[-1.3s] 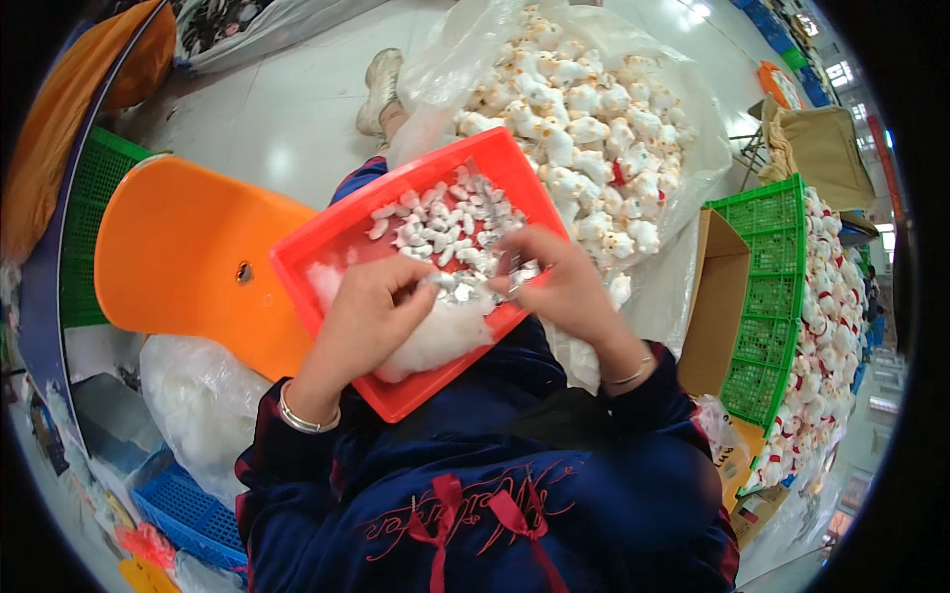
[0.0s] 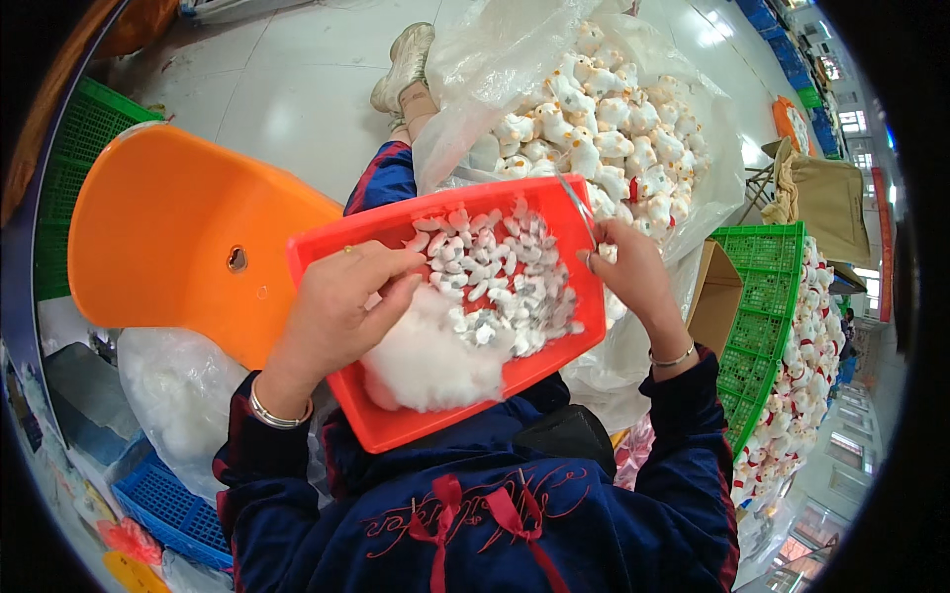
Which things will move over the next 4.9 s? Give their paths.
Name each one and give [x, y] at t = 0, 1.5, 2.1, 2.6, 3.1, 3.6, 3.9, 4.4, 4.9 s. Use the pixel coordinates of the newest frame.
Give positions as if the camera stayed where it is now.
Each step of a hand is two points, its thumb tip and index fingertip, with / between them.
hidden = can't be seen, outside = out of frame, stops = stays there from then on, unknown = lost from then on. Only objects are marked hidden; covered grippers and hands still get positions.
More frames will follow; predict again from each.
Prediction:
red plastic tray: [450, 307] [385, 319] stops
metal forceps: [583, 216] [491, 278] [485, 312] [469, 307] [468, 305] [463, 308] [463, 310] [461, 320] [452, 332]
small white fabric piece: hidden hidden [414, 301] [379, 293] [394, 291] [401, 297] [400, 295] [402, 300] [395, 305]
left hand: [404, 281]/[413, 259] [364, 346]/[372, 319] [411, 315]/[422, 307] [382, 300]/[388, 283] [380, 282]/[403, 289] [381, 289]/[401, 296] [381, 285]/[401, 299] [388, 293]/[395, 290] [388, 307]/[386, 296]
right hand: [585, 254]/[597, 237] [547, 300]/[533, 275] [523, 348]/[508, 316] [515, 340]/[508, 308] [514, 342]/[507, 309] [498, 352]/[498, 302] [502, 353]/[503, 323] [498, 368]/[490, 331] [477, 393]/[475, 349]

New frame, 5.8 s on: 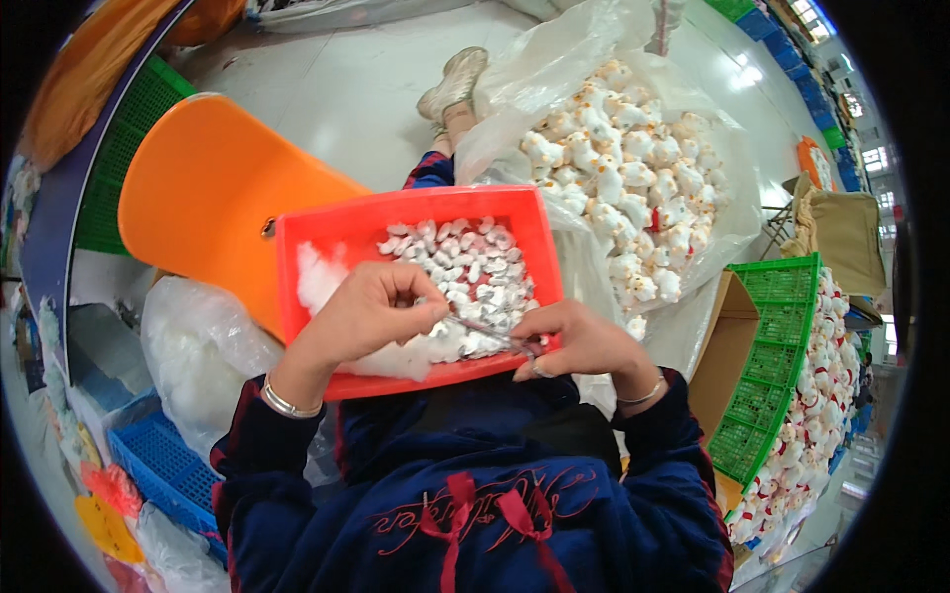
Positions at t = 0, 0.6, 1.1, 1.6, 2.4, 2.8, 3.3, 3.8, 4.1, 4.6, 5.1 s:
metal forceps: [493, 332] [505, 328] [516, 302] [509, 310] [498, 304] [491, 308] [489, 309] [506, 331] [506, 340] [513, 353] [518, 345]
small white fabric piece: [447, 314] [445, 311] [456, 286] [443, 268] [447, 271] [445, 272] [442, 274] [459, 304] [447, 316] [449, 328] [454, 314]
left hand: [443, 314]/[438, 321] [433, 301]/[428, 308] [446, 274]/[434, 297] [436, 267]/[443, 264] [438, 264]/[452, 269] [436, 264]/[442, 266] [437, 280]/[436, 263] [452, 302]/[453, 305] [447, 327]/[444, 322] [433, 336]/[438, 325] [424, 305]/[433, 298]
right hand: [521, 380]/[516, 351] [543, 372]/[542, 341] [564, 336]/[562, 305] [549, 359]/[548, 319] [519, 351]/[525, 323] [508, 372]/[516, 336] [505, 365]/[514, 339] [530, 380]/[536, 359] [535, 388]/[537, 368] [540, 397]/[540, 380] [543, 391]/[551, 383]

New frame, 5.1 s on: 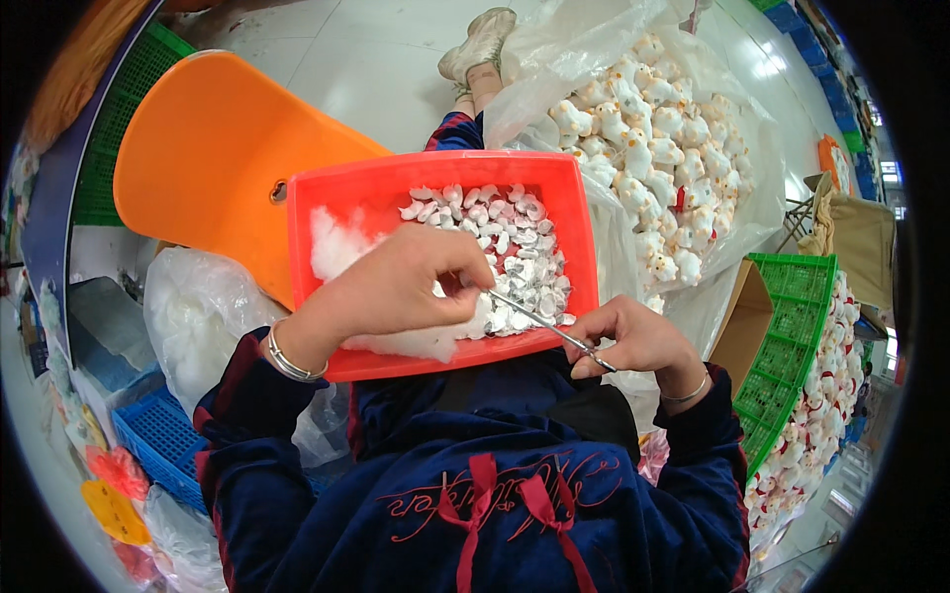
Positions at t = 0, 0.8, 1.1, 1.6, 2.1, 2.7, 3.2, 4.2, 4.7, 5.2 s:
metal forceps: [549, 326] [578, 314] [568, 310] [556, 308] [512, 292] [607, 300] [487, 308] [531, 254] [519, 263] [533, 269]
small white fabric piece: [485, 291] [505, 271] [505, 275] [491, 284] [374, 279] [408, 306] [396, 196] [447, 216] [451, 219] [466, 251]
clump of white stuffing: [416, 341] [416, 341] [416, 341] [416, 341] [416, 341] [506, 272] [423, 317] [451, 293] [468, 298] [448, 324]
left hand: [453, 281]/[464, 274] [445, 254]/[465, 245] [490, 278]/[497, 268] [476, 297]/[476, 291] [371, 290]/[375, 284] [401, 308]/[392, 301] [395, 208]/[407, 204] [451, 226]/[452, 207] [452, 224]/[456, 216] [469, 261]/[469, 261]
right hand: [573, 377]/[580, 367] [596, 366]/[600, 354] [593, 363]/[598, 349] [586, 358]/[589, 334] [557, 326]/[536, 277] [586, 327]/[563, 290] [510, 342]/[498, 303] [561, 307]/[562, 271] [541, 305]/[540, 270] [569, 310]/[554, 271]

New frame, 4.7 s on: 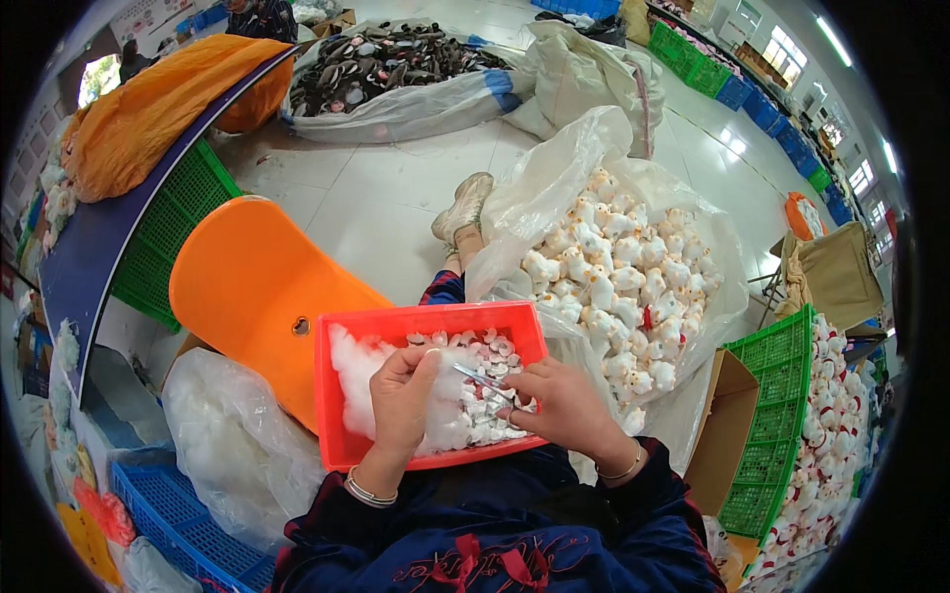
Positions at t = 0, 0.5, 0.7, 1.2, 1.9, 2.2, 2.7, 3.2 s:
metal forceps: [487, 384] [499, 389] [510, 371] [470, 443] [483, 369] [496, 368] [500, 367] [495, 376]
small white fabric piece: [435, 353] [447, 376] [422, 349] [398, 336] [430, 354] [429, 351] [424, 355] [444, 364]
clump of white stuffing: [445, 403] [432, 424] [428, 402] [415, 384] [433, 419] [425, 420] [416, 428] [416, 428]
left hand: [436, 356]/[439, 351] [449, 383]/[450, 384] [433, 364]/[434, 365] [400, 341]/[406, 336] [428, 353]/[433, 355] [428, 354]/[438, 355] [425, 362]/[428, 355] [440, 362]/[447, 358]
right hand: [507, 414]/[504, 388] [530, 417]/[515, 388] [540, 414]/[534, 373] [503, 453]/[492, 432] [522, 405]/[515, 359] [531, 397]/[525, 369] [528, 411]/[521, 358] [526, 408]/[516, 377]

